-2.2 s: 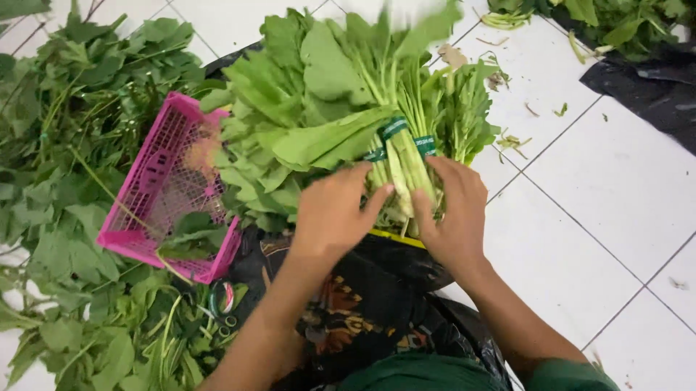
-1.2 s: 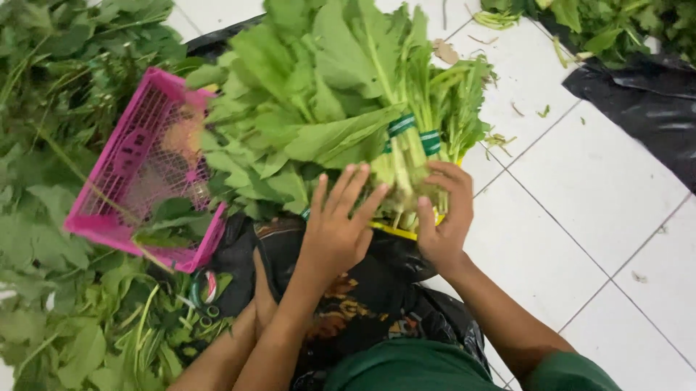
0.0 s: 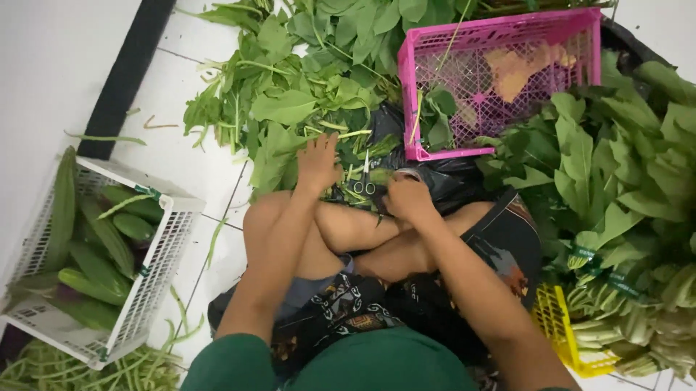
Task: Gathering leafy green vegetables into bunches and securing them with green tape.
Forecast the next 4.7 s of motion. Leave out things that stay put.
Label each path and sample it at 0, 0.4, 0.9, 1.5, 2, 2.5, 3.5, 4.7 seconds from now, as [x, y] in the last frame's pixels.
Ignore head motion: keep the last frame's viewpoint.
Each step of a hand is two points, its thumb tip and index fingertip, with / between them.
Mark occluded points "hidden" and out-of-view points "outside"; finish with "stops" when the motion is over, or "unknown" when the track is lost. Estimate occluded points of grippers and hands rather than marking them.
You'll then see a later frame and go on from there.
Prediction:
long-stemmed green leaves: [287, 108] [287, 108] [285, 91] [310, 98] stops
left hand: [337, 167]/[335, 136] [332, 167]/[328, 147] [306, 148]/[314, 132] [334, 171]/[308, 138] [318, 173]/[311, 142] [326, 192]/[318, 178] [281, 179]/[275, 178] [285, 146]/[285, 153]
right hand: [388, 198]/[395, 187] [385, 198]/[393, 188] [386, 191]/[388, 186] [370, 204]/[372, 189] [378, 210]/[378, 193] [390, 227]/[392, 215] [381, 233]/[379, 222] [341, 181]/[346, 174]

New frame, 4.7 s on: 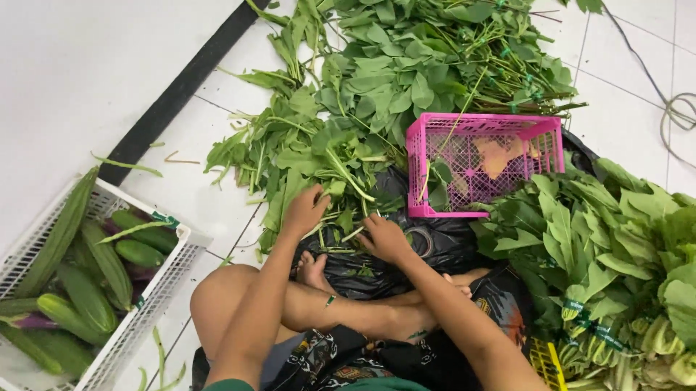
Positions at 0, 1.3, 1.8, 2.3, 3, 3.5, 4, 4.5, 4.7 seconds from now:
long-stemmed green leaves: [331, 152] [359, 178] [360, 179] [343, 158] [365, 161] stops
broad light green leaf: [294, 187] [294, 187] [294, 187] [294, 187] [294, 187] [294, 187] [279, 183] [334, 193] [348, 194]
left hand: [325, 195]/[322, 201] [333, 182]/[331, 176] [364, 214]/[358, 221] [351, 197]/[349, 194] [319, 200]/[313, 203] [311, 207]/[276, 193] [267, 172]/[282, 169] [329, 186]/[340, 192] [343, 198]/[342, 207]
right hand: [361, 235]/[365, 229] [390, 221]/[395, 217] [377, 223]/[373, 219] [359, 234]/[358, 237] [361, 237]/[364, 251] [366, 231]/[368, 243] [362, 229]/[363, 240] [364, 229]/[351, 233] [370, 228]/[367, 234]

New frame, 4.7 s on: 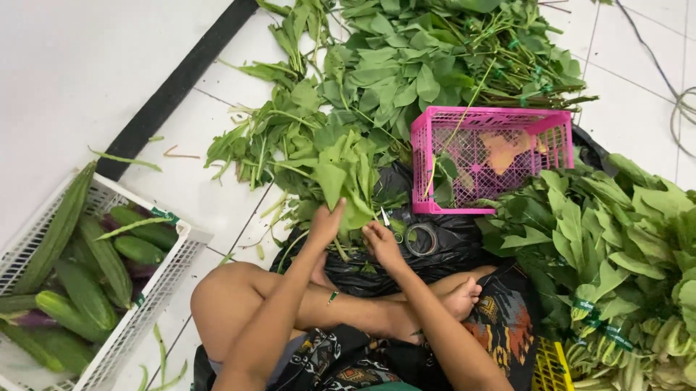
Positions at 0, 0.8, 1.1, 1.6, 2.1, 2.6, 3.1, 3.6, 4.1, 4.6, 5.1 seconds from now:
broad light green leaf: [343, 195] [366, 209] [385, 230] [338, 207] [344, 214] [347, 209] [345, 210] [342, 202] [262, 185] [272, 169] [299, 178]
left hand: [338, 200]/[339, 208] [343, 220]/[352, 212] [348, 223]/[368, 216] [321, 191]/[322, 194] [335, 192]/[336, 188] [342, 197]/[331, 175] [336, 220]/[319, 207] [370, 230]/[360, 221] [284, 184]/[295, 196] [302, 190]/[308, 191] [332, 205]/[331, 205]
right hand: [367, 230]/[364, 235] [387, 222]/[387, 217] [367, 233]/[401, 204] [407, 207]/[380, 204] [368, 232]/[373, 202] [365, 235]/[362, 226] [395, 216]/[395, 214] [369, 230]/[362, 231] [370, 233]/[375, 222] [382, 235]/[390, 232] [382, 237]/[392, 234]

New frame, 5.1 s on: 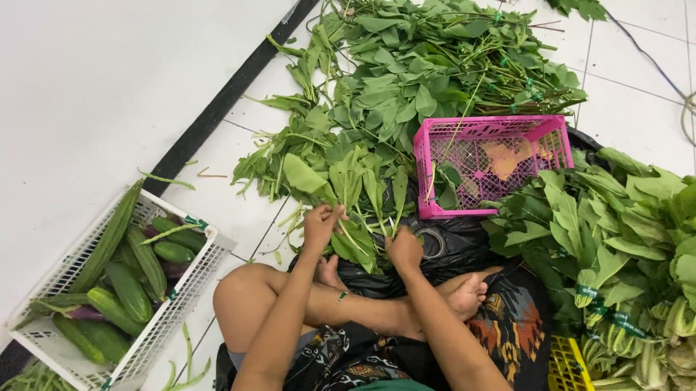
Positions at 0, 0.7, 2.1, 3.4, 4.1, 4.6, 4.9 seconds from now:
broad light green leaf: [308, 179] [344, 190] [342, 188] [298, 163] [334, 170] stops
left hand: [340, 207]/[340, 209] [356, 216]/[356, 225] [350, 208]/[352, 209] [324, 186]/[312, 194] [254, 174]/[252, 177] [239, 176]/[244, 179] [239, 175]/[244, 181]
right hand: [391, 238]/[400, 236] [367, 238]/[363, 229] [372, 232]/[374, 215] [370, 234]/[364, 242] [314, 211]/[315, 218] [254, 176]/[261, 153] [256, 182]/[257, 159]

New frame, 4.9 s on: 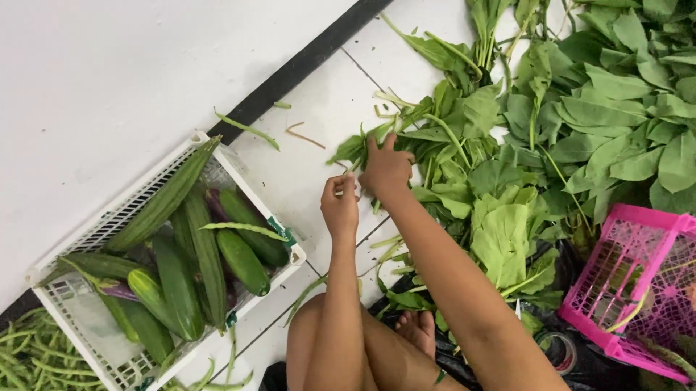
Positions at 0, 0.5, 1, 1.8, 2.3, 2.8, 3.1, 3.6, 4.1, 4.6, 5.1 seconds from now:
handful of loose leafy greens: [364, 149] [413, 232] [584, 353] [562, 340] [583, 333] [526, 283] stops
left hand: [350, 176]/[351, 180] [352, 176]/[352, 179] [456, 252]/[456, 249] [488, 295]/[466, 262] [467, 267]/[457, 254] [520, 287]/[455, 248] [449, 286]/[434, 274] [420, 286]/[414, 279] [477, 328]/[470, 324] [452, 320]/[465, 304] [478, 336]/[483, 328]
right hand: [363, 178]/[374, 140] [428, 266]/[422, 214] [548, 361]/[556, 363] outside/[613, 372] [590, 377]/[632, 367] [507, 345]/[509, 330] [485, 349]/[486, 335] [486, 360]/[485, 339] [479, 367]/[479, 365] [475, 366]/[477, 357] [522, 371]/[517, 359]

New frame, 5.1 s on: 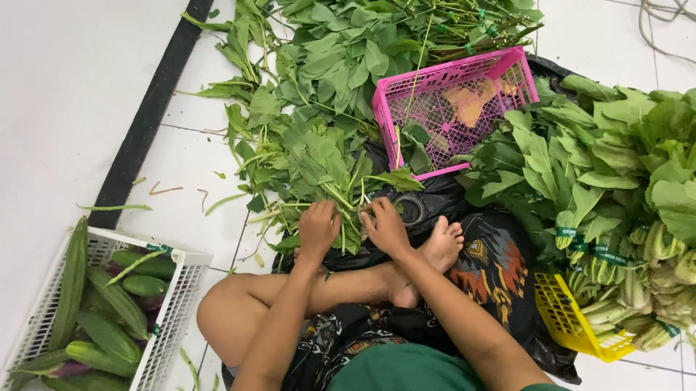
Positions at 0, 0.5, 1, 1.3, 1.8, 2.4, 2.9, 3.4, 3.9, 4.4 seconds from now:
pale green stalk: [339, 198] [350, 207] [409, 192] [421, 200] [414, 207] [422, 210] [419, 205] [425, 194] [423, 193] hidden
left hand: [338, 214]/[334, 205] [336, 199]/[334, 211] [385, 200]/[387, 204] [420, 207]/[421, 195] [410, 218]/[398, 226] [411, 217]/[405, 226] [402, 215]/[398, 224] [413, 197]/[409, 198] [406, 189]/[397, 208] [330, 223]/[328, 223]
right hand: [365, 212]/[367, 210] [363, 213]/[364, 210] [420, 192]/[426, 183] [431, 197]/[432, 194] [421, 204]/[421, 205] [439, 194]/[436, 200] [439, 196]/[437, 193] [447, 196]/[442, 190] [438, 193]/[435, 195] [409, 186]/[407, 191]

